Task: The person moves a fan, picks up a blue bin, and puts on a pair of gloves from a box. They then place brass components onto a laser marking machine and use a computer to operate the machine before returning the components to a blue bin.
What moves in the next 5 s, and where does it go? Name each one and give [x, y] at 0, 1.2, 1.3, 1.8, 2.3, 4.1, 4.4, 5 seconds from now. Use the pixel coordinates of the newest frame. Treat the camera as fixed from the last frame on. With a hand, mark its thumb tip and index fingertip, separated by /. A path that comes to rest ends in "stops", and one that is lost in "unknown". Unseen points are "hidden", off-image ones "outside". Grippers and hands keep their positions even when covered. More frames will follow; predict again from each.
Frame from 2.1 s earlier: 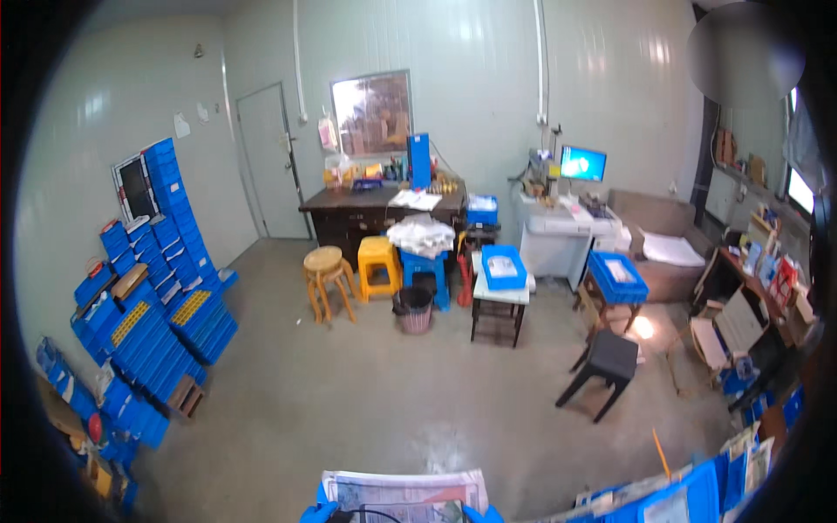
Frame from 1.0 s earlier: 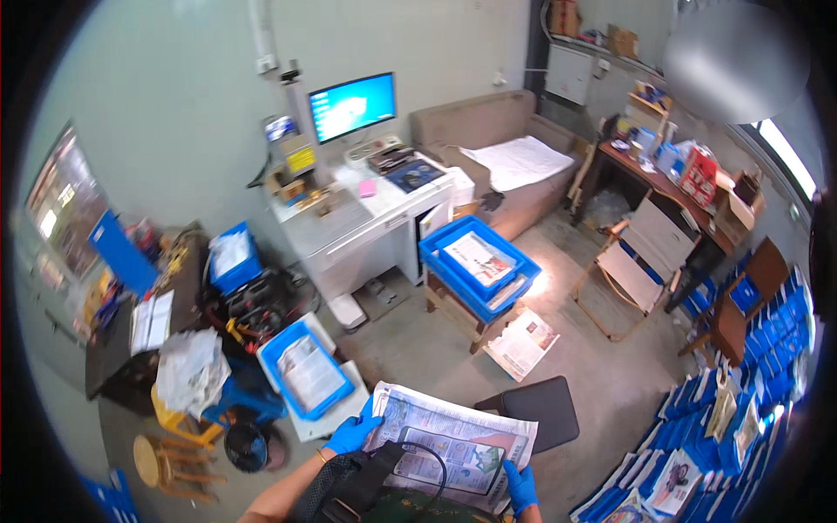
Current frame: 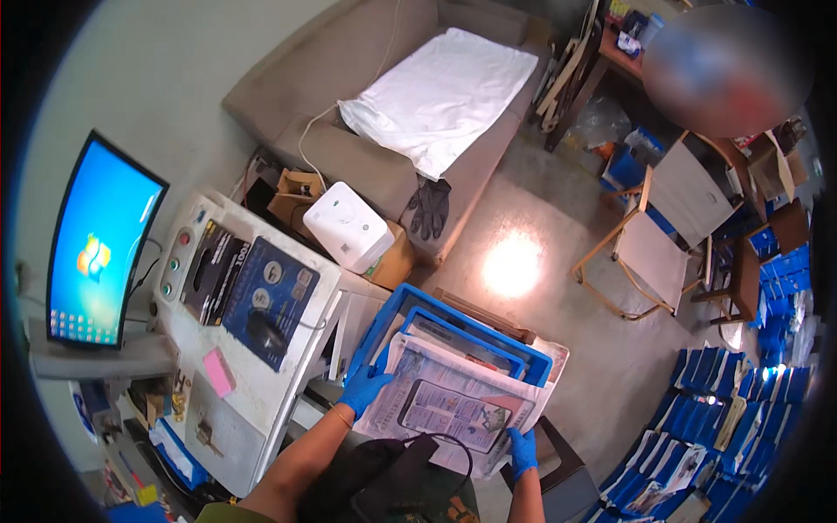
blue bin of brass fittings: hidden [454, 377] [455, 382] [437, 373] stops
newspaper cover sheet: [451, 408] [464, 409] [463, 410] [471, 397] [415, 217] [339, 227] stops
black plastic stool: [562, 481] [562, 481] [562, 481] [562, 481] hidden [552, 481] [536, 496] [444, 431]
left hand: [388, 376]/[383, 367] [397, 399]/[382, 394] [393, 401]/[378, 396] [389, 389]/[379, 375] [367, 468]/[356, 462] [314, 489]/[313, 475] [305, 488]/[305, 474] [335, 496]/[329, 482]
right hand: [510, 430]/[514, 421] [521, 450]/[527, 442] [519, 446]/[525, 438] [544, 418]/[550, 413] [536, 207]/[508, 191] [510, 484]/[525, 476] [489, 512]/[499, 505] [457, 445]/[462, 440]

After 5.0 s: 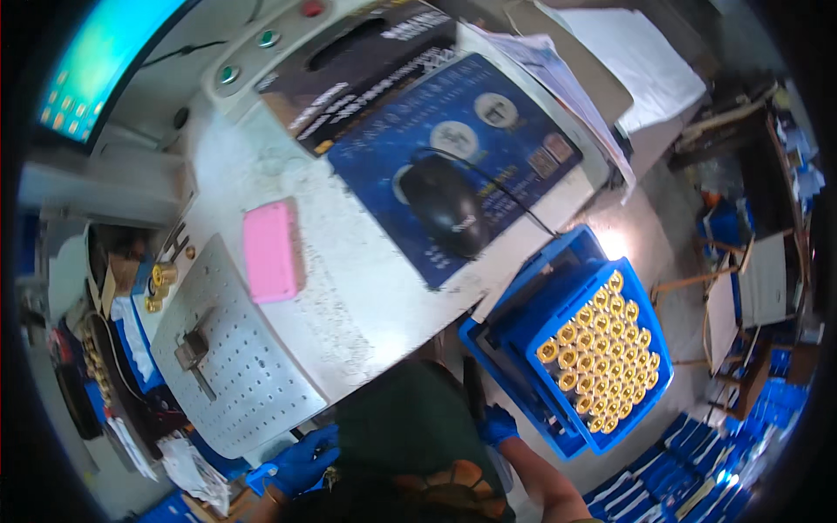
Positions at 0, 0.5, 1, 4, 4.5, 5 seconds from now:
left hand: [335, 455]/[330, 432] [344, 435]/[354, 434] [325, 391]/[333, 392] unknown
right hand: [475, 423]/[480, 418] [489, 383]/[491, 381] [480, 336]/[481, 336] [740, 133]/[735, 66] unknown

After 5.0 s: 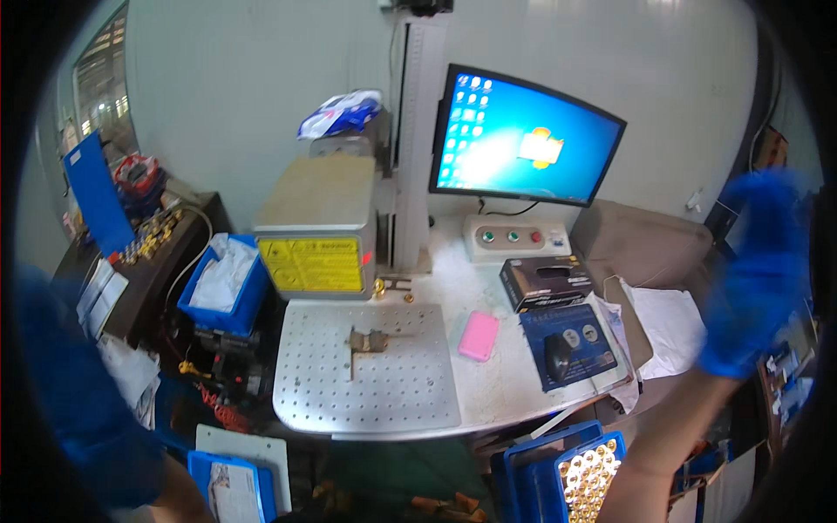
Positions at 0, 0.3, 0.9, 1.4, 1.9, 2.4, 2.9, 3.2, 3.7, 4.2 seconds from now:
right hand: [679, 243]/[671, 231] [540, 372]/[562, 349] [540, 368]/[554, 348] stops

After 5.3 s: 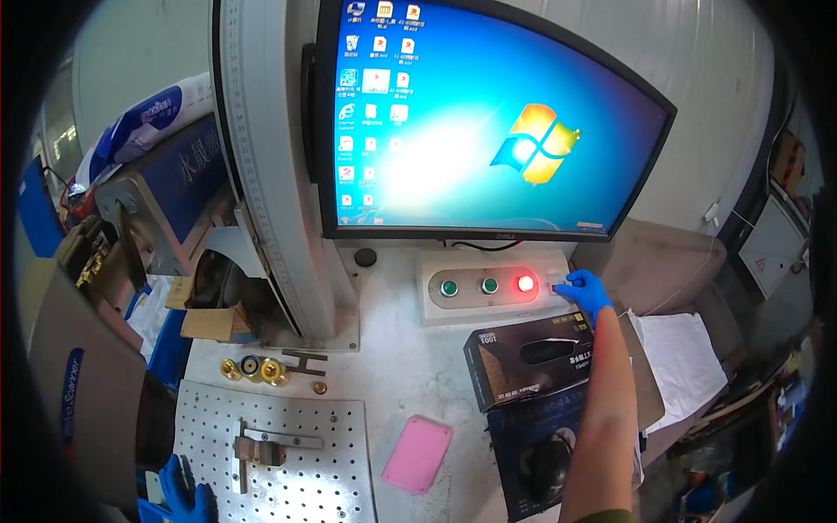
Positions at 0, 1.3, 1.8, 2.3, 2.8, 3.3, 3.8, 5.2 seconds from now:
black computer mouse: [549, 471] [549, 471] [554, 447] [536, 434] [536, 433] [536, 433] [537, 432] [556, 475]
left hand: [200, 487]/[177, 461] [216, 493]/[188, 460] [232, 479]/[200, 451] [234, 464]/[205, 439] [237, 464]/[209, 441] unknown
right hand: [554, 287]/[565, 279] [469, 313]/[457, 290] [537, 433]/[555, 413] [525, 438]/[542, 418] [520, 441]/[541, 419] unknown

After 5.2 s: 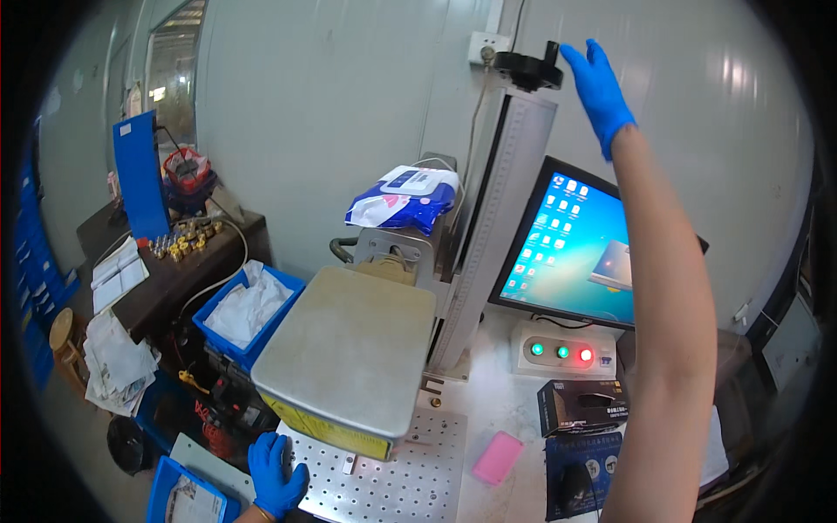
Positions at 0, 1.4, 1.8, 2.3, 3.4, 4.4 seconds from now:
black computer mouse: [574, 488] [574, 488] [574, 488] [574, 488] [557, 464] [566, 486]
grey laser head with yellow warning label: [347, 360] [350, 405] [341, 388] [356, 362] stops
left hand: [303, 472]/[283, 443] [299, 489]/[290, 471] [301, 485]/[282, 456] [312, 477]/[280, 441] [277, 464]/[257, 428] [284, 495]/[286, 468]
right hand: [563, 42]/[581, 42] [552, 47]/[559, 60] [533, 18]/[532, 35] [524, 53]/[529, 58] [541, 463]/[563, 447] outside

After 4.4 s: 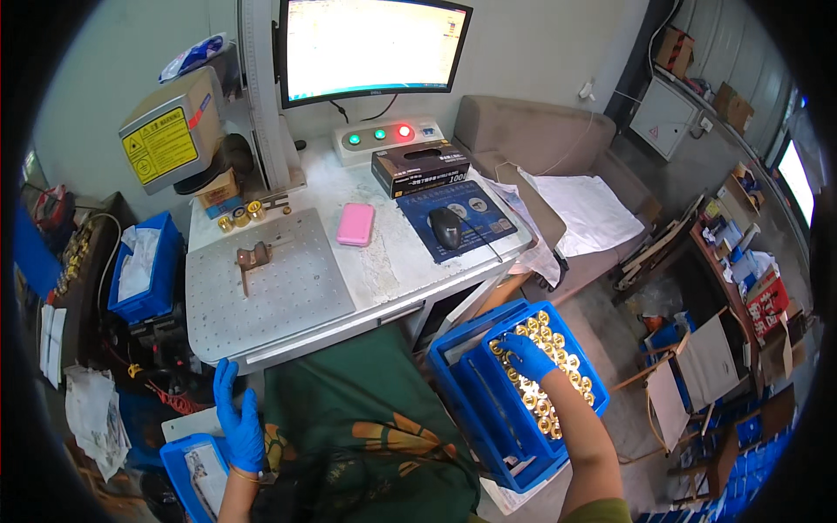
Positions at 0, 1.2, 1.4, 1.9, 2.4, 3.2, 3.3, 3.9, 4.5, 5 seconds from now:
pink rectangular case: [356, 224] [356, 224] [356, 224] [356, 224] [356, 224] [356, 224] [356, 224] [346, 190] [336, 200] [336, 200]
brass fitting: [498, 346] [294, 296] [300, 304] [265, 266] [258, 262] stops
brass fitting: hidden [293, 309] [300, 316] [292, 277] stops
left hand: [247, 399]/[232, 368] [275, 435]/[260, 417] [262, 455]/[249, 440] unknown
right hand: [510, 354]/[501, 343] [349, 300]/[333, 300] [347, 304]/[334, 301] [304, 257]/[306, 259] [284, 252]/[293, 263] [285, 242]/[295, 241] [316, 229]/[331, 218] [345, 206]/[352, 184] [452, 250]/[460, 228] [462, 252]/[467, 229]

